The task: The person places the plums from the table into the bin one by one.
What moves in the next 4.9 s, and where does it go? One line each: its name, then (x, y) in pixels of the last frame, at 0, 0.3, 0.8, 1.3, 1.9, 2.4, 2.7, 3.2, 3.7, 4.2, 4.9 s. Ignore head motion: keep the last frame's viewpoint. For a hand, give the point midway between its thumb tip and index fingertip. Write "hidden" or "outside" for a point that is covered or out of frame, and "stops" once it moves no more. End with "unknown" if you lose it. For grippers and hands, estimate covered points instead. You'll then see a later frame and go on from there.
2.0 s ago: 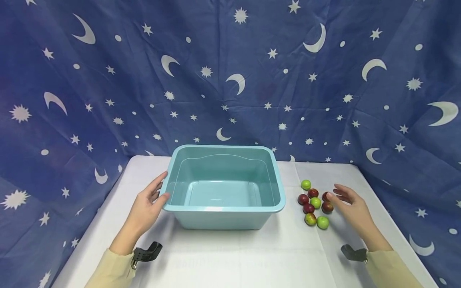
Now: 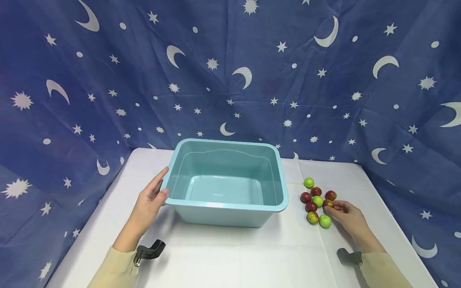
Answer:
red plum with yellow patch: (328, 205) (328, 205) (339, 201) (331, 176) (305, 147) (284, 139) (273, 139) (249, 153) (239, 166) (237, 173) (206, 180)
right hand: (328, 205) (330, 206) (336, 201) (328, 176) (299, 148) (276, 139) (264, 139) (244, 153) (237, 168) (238, 163) (285, 149)

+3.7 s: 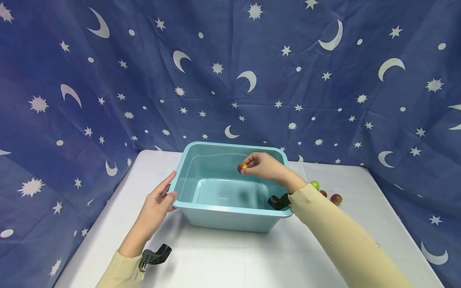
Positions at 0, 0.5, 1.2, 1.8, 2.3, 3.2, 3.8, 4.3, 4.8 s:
red plum with yellow patch: (243, 167) (242, 174) (211, 179) stops
green plum: (331, 225) (331, 225) (331, 225) (331, 225) (331, 225) (331, 224) (332, 223) (332, 221) (340, 192)
right hand: (242, 169) (242, 165) (289, 151) (323, 184) (331, 208) (328, 220) (328, 221) (329, 219) (337, 191)

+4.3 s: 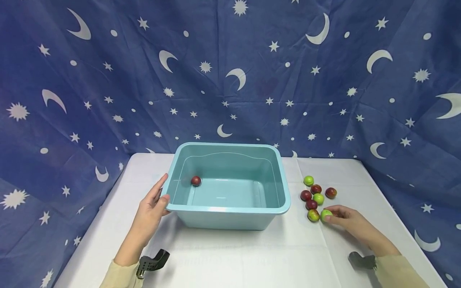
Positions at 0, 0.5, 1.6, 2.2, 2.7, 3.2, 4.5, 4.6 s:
green plum: (326, 215) (333, 187) (280, 140) (250, 141) (236, 158) (235, 162) (253, 184) (253, 184)
right hand: (323, 214) (330, 185) (277, 139) (247, 141) (234, 158) (234, 163) (282, 147) (287, 150)

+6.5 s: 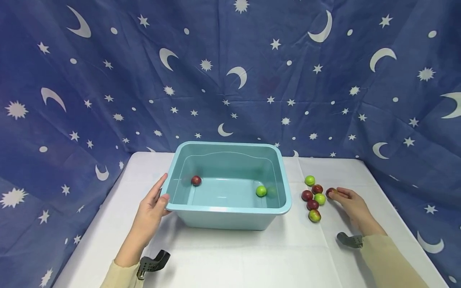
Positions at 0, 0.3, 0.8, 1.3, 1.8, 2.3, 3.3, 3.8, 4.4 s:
red plum with yellow patch: (331, 193) (331, 193) (331, 193) (332, 193) (332, 192) (332, 192) (323, 157) (307, 146) (287, 138)

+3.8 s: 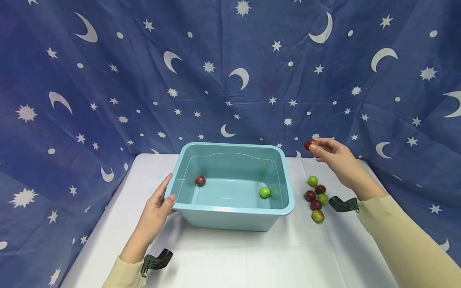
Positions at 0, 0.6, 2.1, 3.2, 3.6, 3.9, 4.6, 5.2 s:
red plum with yellow patch: (310, 146) (290, 138) (241, 150) (233, 178) stops
right hand: (310, 145) (288, 138) (239, 152) (237, 163) (247, 153) (264, 146) (299, 160) (318, 178)

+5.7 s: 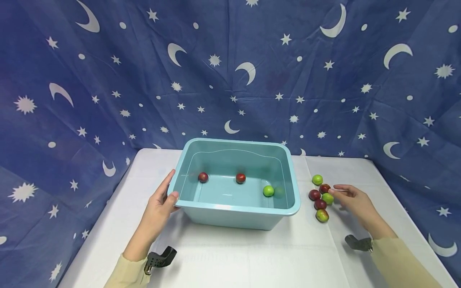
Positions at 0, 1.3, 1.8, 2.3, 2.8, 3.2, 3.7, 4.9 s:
green plum: (327, 198) (327, 198) (331, 196) (332, 177) (318, 152) (303, 144) (286, 138) (237, 154)
right hand: (331, 188) (327, 197) (330, 196) (331, 176) (316, 152) (301, 143) (283, 137) (235, 156)

